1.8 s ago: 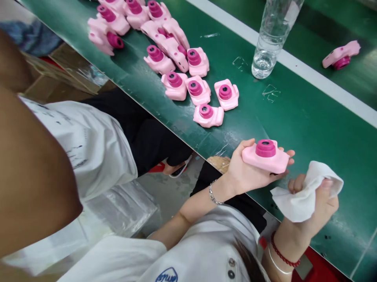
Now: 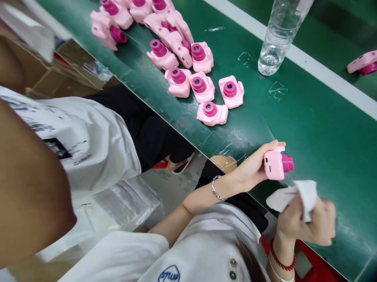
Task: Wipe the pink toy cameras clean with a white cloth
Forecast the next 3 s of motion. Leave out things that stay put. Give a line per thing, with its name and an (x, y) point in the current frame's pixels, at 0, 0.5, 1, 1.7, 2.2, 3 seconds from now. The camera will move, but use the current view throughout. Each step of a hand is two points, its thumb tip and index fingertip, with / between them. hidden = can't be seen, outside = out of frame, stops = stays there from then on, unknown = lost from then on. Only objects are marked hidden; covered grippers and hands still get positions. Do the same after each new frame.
white cloth: (295, 196) (297, 193) (307, 180) (287, 167) (308, 181) (303, 175)
pink toy camera: (277, 164) (273, 165) (288, 167) (269, 168) (280, 170) (275, 172)
left hand: (279, 141)/(286, 145) (278, 143)/(290, 155) (300, 194)/(286, 148) (281, 182)/(282, 153) (278, 186)/(281, 153) (275, 192)/(276, 154)
right hand: (297, 190)/(291, 190) (306, 189)/(296, 185) (315, 170)/(310, 168) (272, 173)/(273, 159) (303, 181)/(293, 169) (304, 160)/(295, 166)

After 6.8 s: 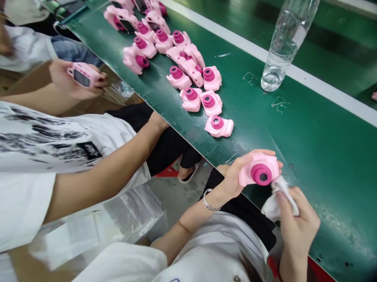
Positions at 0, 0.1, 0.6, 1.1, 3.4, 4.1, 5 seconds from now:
white cloth: (279, 200) (296, 196) (286, 185) (295, 183) (296, 192) (326, 199) (323, 183)
pink toy camera: (260, 171) (263, 175) (264, 183) (266, 183) (284, 160) (274, 162) (270, 174)
left hand: (253, 153)/(274, 156) (257, 158)/(279, 162) (271, 171)/(283, 175) (270, 168)/(284, 175) (265, 144)/(298, 157) (259, 147)/(285, 155) (264, 162)/(283, 169)
right hand: (278, 192)/(274, 189) (293, 191)/(288, 190) (276, 181)/(280, 174) (290, 174)/(284, 164) (291, 182)/(293, 169) (326, 186)/(328, 197) (341, 167)/(329, 164)

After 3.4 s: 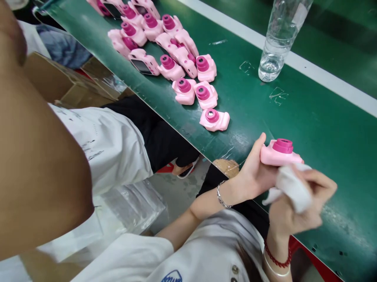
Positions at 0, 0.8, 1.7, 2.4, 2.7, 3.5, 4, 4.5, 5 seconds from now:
white cloth: (292, 186) (323, 193) (320, 177) (272, 189) (320, 190) (287, 167) (266, 185) (305, 173) (283, 159)
pink toy camera: (281, 154) (269, 156) (287, 171) (284, 164) (273, 161) (260, 162) (267, 154) (266, 160) (257, 159)
left hand: (262, 138)/(295, 150) (256, 141)/(282, 149) (260, 156)/(280, 163) (280, 179)/(286, 140) (282, 149)/(286, 139) (262, 137)/(277, 144) (269, 141)/(269, 142) (278, 179)/(273, 146) (274, 179)/(272, 150)
right hand: (287, 176)/(289, 163) (324, 180)/(325, 191) (340, 161)/(327, 158) (273, 204)/(257, 192) (331, 196)/(337, 188) (281, 179)/(290, 159) (276, 195)/(283, 182) (311, 176)/(316, 159) (279, 172)/(268, 161)

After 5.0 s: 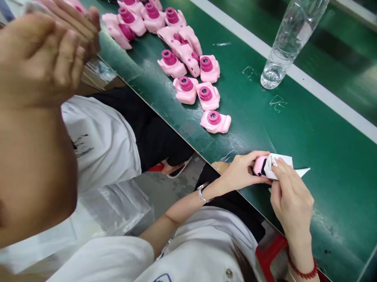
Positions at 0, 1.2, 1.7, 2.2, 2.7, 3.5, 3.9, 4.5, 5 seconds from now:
white cloth: (282, 164) (279, 202) (279, 194) (340, 108) (302, 161) (292, 195) (285, 185) (293, 178) (260, 188)
pink toy camera: (263, 166) (272, 174) (268, 162) (368, 91) outside stops
pink toy camera: (216, 121) (216, 121) (216, 121) (219, 123) (244, 148) (258, 175) (255, 171) (256, 178) (247, 163)
left hand: (272, 183)/(270, 156) (278, 197)/(272, 163) (266, 178)/(262, 141) (233, 131)/(212, 106) (248, 171)/(240, 119) (241, 180)/(275, 146) (241, 171)/(275, 152) (247, 174)/(273, 157) (239, 157)/(259, 151)
right hand: (277, 177)/(268, 166) (290, 176)/(279, 171) (297, 167)/(289, 165) (374, 67)/(371, 75) (322, 158)/(319, 149) (290, 187)/(286, 183) (281, 181)/(276, 176) (301, 174)/(283, 181) (260, 191)/(256, 199)

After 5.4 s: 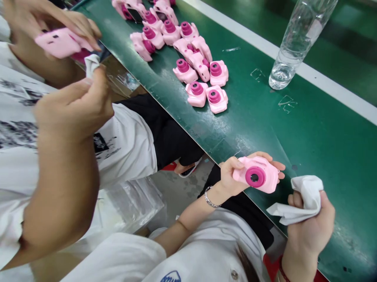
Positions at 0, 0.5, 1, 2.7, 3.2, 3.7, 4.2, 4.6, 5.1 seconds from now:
white cloth: (300, 200) (274, 167) (303, 194) (331, 208) (319, 185) (305, 182) (333, 216) (280, 197) (305, 185)
pink toy camera: (256, 175) (259, 175) (267, 156) (273, 178) (284, 196) (280, 194) (273, 171) (276, 171) (270, 178)
left hand: (245, 166)/(267, 162) (256, 150)/(280, 162) (251, 132)/(276, 142) (264, 178)/(290, 157) (279, 213)/(309, 162) (280, 209)/(316, 165) (279, 156)/(289, 148) (276, 151)/(283, 154) (278, 152)/(288, 160)
right hand: (321, 186)/(316, 206) (262, 175)/(263, 183) (317, 194)/(305, 218) (355, 186)/(325, 195) (305, 186)/(305, 178) (302, 187)/(295, 179) (350, 212)/(329, 205) (278, 194)/(271, 197) (294, 182)/(290, 184)

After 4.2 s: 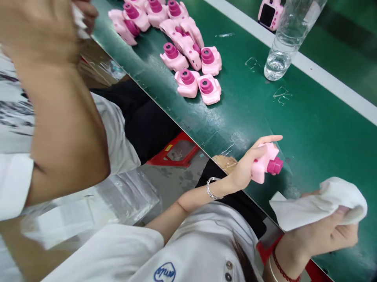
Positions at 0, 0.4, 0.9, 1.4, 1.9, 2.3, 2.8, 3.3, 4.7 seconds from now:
white cloth: (321, 204) (272, 188) (296, 176) (323, 197) (314, 186) (304, 188) (288, 171) (307, 215) (298, 175)
pink toy camera: (265, 162) (268, 163) (262, 169) (260, 169) (288, 157) (275, 169) (269, 170) (273, 168) (271, 176)
left hand: (271, 147)/(282, 139) (269, 143)/(276, 146) (271, 143)/(281, 151) (271, 149)/(282, 152) (305, 168)/(288, 145) (279, 186)/(278, 153) (275, 187)/(278, 155) (276, 187)/(278, 154) (274, 195)/(281, 161)
right hand: (337, 200)/(318, 194) (270, 185)/(263, 188) (285, 173)/(282, 175) (335, 186)/(330, 196) (299, 180)/(297, 185) (309, 178)/(304, 181) (283, 169)/(283, 175) (305, 203)/(307, 208) (295, 165)/(288, 160)

